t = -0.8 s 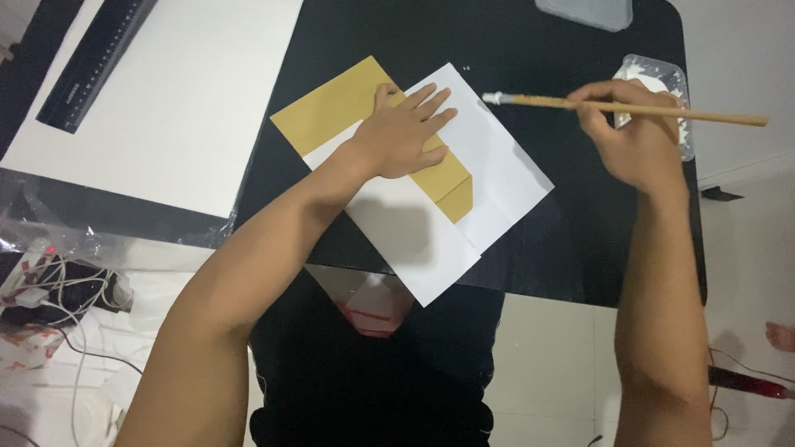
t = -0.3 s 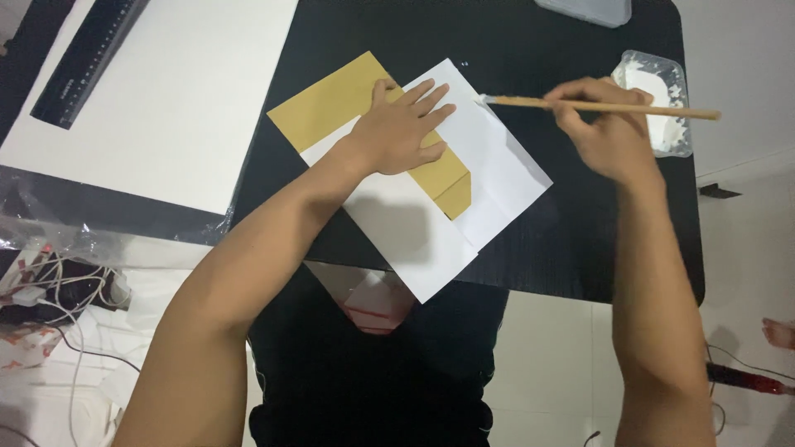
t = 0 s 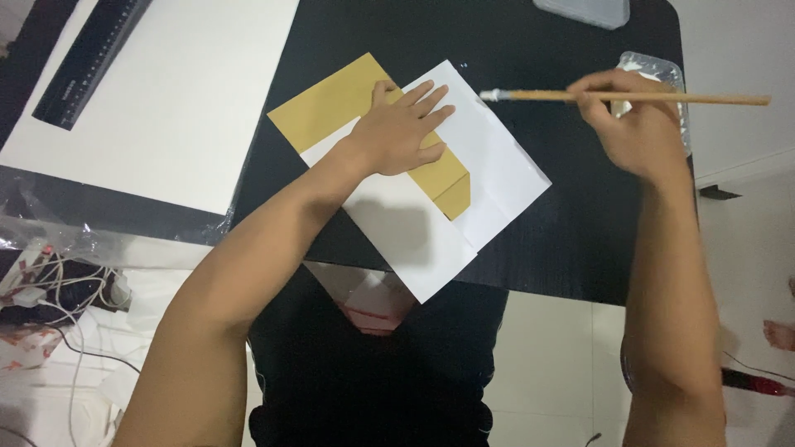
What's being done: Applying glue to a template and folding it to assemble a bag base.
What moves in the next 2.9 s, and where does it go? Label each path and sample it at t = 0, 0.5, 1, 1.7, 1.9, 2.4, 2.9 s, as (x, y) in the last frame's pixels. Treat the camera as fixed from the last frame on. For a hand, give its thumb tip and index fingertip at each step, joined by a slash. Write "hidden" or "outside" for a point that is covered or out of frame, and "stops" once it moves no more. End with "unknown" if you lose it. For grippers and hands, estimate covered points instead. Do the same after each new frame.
long wooden glue brush: (625, 97) (570, 85) (641, 119) (663, 98) (665, 96) (643, 98) (611, 112)
left hand: (446, 144)/(452, 107) (446, 144)/(453, 108) (446, 142)/(452, 108) (447, 144)/(452, 108) (448, 146)/(455, 107) (444, 141)/(443, 127) (446, 137)/(454, 135)
right hand: (581, 94)/(570, 94) (535, 82)/(522, 83) (587, 121)/(576, 123) (611, 90)/(605, 88) (613, 86)/(606, 87) (594, 87)/(590, 89) (562, 106)/(557, 107)

